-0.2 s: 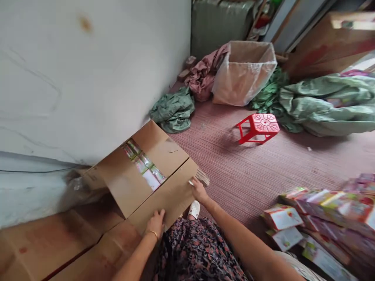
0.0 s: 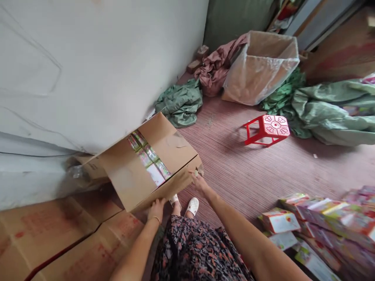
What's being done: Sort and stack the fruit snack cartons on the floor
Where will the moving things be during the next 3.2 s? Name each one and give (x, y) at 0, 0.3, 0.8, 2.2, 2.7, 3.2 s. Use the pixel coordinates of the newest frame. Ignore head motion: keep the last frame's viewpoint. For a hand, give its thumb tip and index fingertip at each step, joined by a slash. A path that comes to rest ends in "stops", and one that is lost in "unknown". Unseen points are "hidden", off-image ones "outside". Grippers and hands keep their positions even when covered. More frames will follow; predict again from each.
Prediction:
small silver utility knife: (190, 177) (178, 169) (156, 176) (197, 135) (193, 138) (189, 142)
left hand: (157, 208)/(164, 200) (148, 213)/(160, 201) (136, 199)/(145, 194) (73, 220)/(63, 221) unknown

